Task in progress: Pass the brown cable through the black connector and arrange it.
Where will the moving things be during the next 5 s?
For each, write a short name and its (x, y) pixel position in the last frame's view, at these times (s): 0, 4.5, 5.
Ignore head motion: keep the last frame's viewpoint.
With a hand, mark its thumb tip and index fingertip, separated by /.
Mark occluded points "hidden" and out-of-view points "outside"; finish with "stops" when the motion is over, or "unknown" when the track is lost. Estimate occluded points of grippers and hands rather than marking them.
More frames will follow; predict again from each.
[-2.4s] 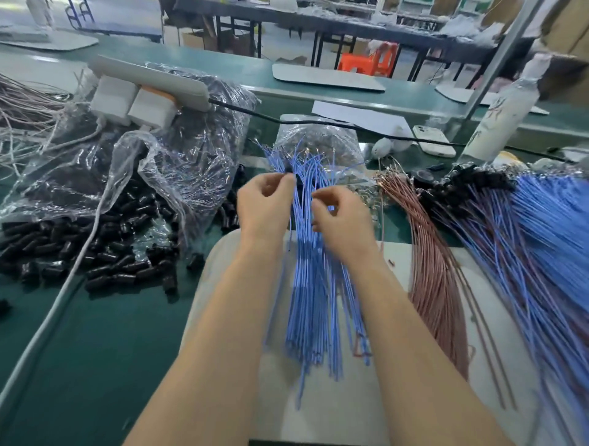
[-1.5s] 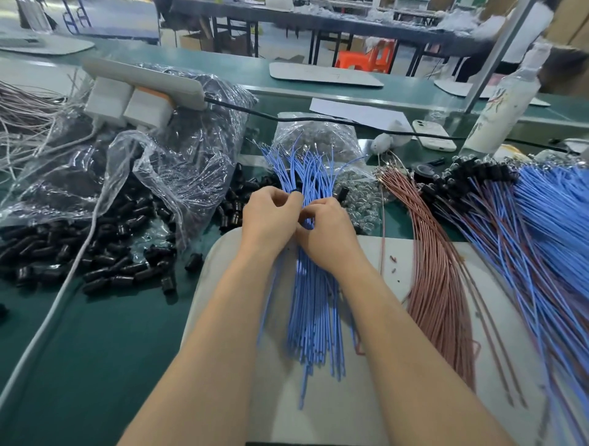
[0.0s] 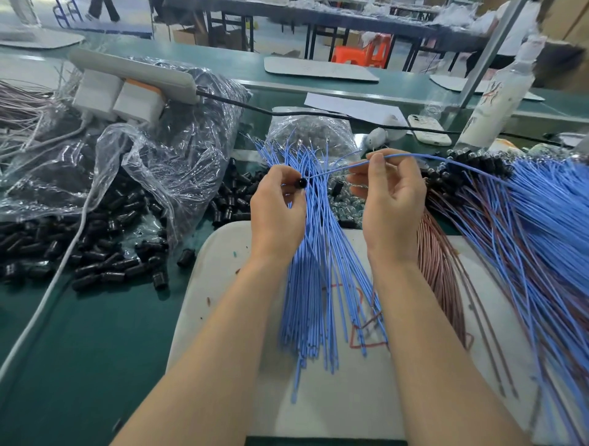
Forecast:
black connector: (301, 183) (317, 177) (301, 174)
blue cable: (431, 157) (332, 325) (330, 326)
right hand: (377, 154)/(370, 157) (316, 193)/(311, 195) (307, 202)/(303, 207)

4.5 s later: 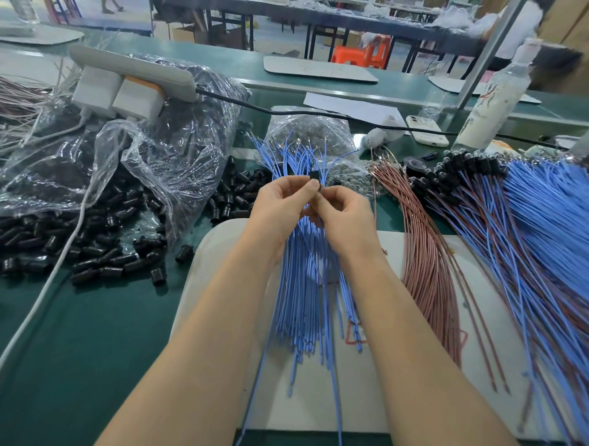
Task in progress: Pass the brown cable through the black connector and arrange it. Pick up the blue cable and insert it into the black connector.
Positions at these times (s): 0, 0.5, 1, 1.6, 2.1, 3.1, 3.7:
black connector: (315, 176) (300, 173) (285, 170) (298, 169) (345, 194) (333, 198) (328, 195)
blue cable: hidden hidden (270, 327) (271, 324) (270, 326) (267, 337) (266, 342)
blue cable: (329, 322) (327, 323) (324, 323) (294, 329) (313, 331) (313, 342) (312, 342)
brown cable: (375, 211) (375, 211) (374, 233) (372, 255) (452, 134) (450, 159) (413, 168)
right hand: (314, 192)/(309, 193) (305, 200)/(301, 205) (311, 188)/(311, 205) (372, 211)/(373, 201) (415, 159)/(413, 151) (385, 156)/(374, 167) (337, 179)/(328, 187)

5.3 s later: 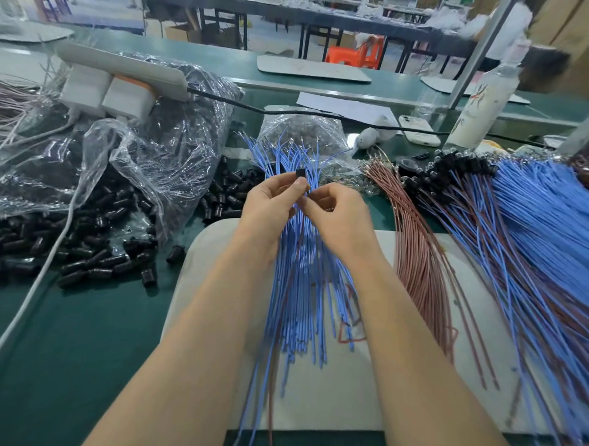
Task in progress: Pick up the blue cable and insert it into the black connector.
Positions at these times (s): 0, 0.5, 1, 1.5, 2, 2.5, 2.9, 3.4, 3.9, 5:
black connector: (301, 173) (297, 169) (293, 166) (301, 173) (308, 181) (325, 184) (333, 174) (325, 180) (330, 176) (309, 191)
blue cable: (274, 331) (273, 331) (272, 331) (261, 351) (261, 347) (262, 349) (269, 343) (269, 339) (259, 344) (255, 342)
brown cable: (281, 317) (282, 316) (280, 317) (277, 323) (276, 320) (275, 328) (277, 329) (274, 335) (272, 330) (273, 327)
right hand: (297, 193)/(304, 199) (298, 199)/(301, 207) (285, 205)/(290, 217) (350, 208)/(342, 197) (360, 206)/(352, 194) (329, 175)/(330, 175) (321, 178)/(329, 175) (312, 185)/(319, 183) (319, 180)/(324, 177) (327, 209)/(325, 199)

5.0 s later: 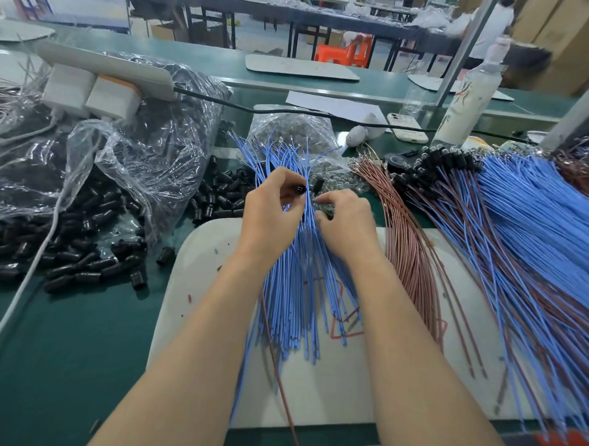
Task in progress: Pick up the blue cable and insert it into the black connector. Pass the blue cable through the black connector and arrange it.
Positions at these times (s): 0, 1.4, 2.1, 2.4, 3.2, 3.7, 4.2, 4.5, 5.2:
brown cable: (267, 326) (269, 330) (269, 332) (270, 332) (268, 337) (266, 342) (261, 335) stops
small metal spring: hidden hidden hidden (347, 208) (318, 190) (319, 180) (314, 177) (311, 179) (307, 187)
left hand: (299, 195)/(305, 184) (300, 195)/(307, 183) (302, 197)/(309, 186) (303, 197)/(310, 186) (298, 201)/(310, 185) (296, 197)/(303, 189) (298, 188)/(297, 191) (296, 188)/(296, 189) (290, 186)/(289, 195)
right hand: (319, 207)/(316, 197) (346, 206)/(328, 196) (340, 204)/(335, 200) (337, 203)/(337, 203) (298, 191)/(303, 182) (299, 175)/(305, 177) (318, 178)/(312, 168) (313, 182)/(311, 174) (315, 183)/(309, 181)

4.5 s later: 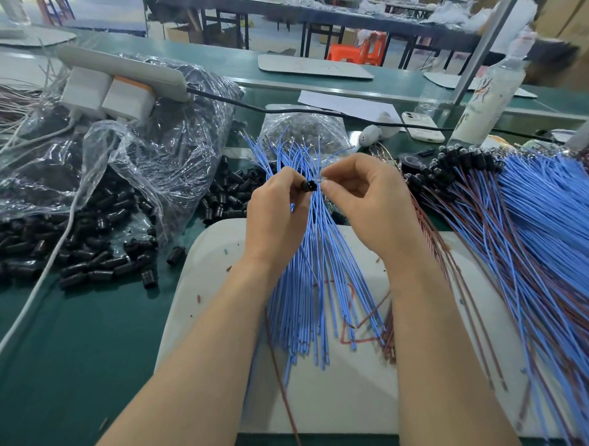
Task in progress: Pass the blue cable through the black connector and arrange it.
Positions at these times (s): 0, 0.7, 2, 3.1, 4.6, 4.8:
black connector: (309, 186) (307, 189) (304, 182) (297, 172) (303, 175) (304, 175)
small metal spring: (321, 180) (317, 188) (329, 177) hidden hidden (339, 181)
left hand: (306, 189)/(306, 190) (300, 187)/(299, 196) (303, 187)/(304, 180) (299, 180)/(299, 168) (305, 183)/(305, 174) (306, 183)/(307, 173)
right hand: (323, 183)/(321, 175) (325, 184)/(318, 182) (333, 179)/(328, 169) (362, 203)/(351, 193) (330, 194)/(330, 204) (345, 182)/(341, 176)

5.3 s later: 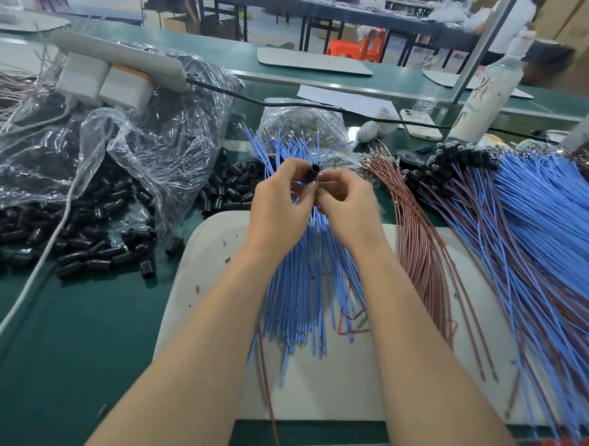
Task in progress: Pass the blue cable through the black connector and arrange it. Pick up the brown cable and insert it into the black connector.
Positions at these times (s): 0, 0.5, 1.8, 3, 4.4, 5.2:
black connector: (312, 172) (311, 178) (303, 177) (319, 184) (321, 191) (329, 181)
blue cable: (254, 340) (254, 343) (251, 348) (251, 345) (252, 341) (245, 308)
blue cable: hidden hidden hidden (246, 361) (246, 359) (259, 322)
brown cable: (260, 333) (257, 334) (256, 334) (256, 330) (257, 330) (254, 322)
small metal spring: (331, 176) (324, 177) (318, 167) (324, 178) hidden hidden
left hand: (311, 181)/(315, 169) (310, 185)/(314, 173) (297, 182)/(299, 184) (316, 189)/(319, 185) (321, 193)/(323, 193) (322, 192)/(321, 201)
right hand: (316, 189)/(313, 179) (330, 174)/(329, 170) (327, 166)/(317, 160) (330, 179)/(325, 171) (326, 180)/(324, 184) (356, 163)/(344, 176)

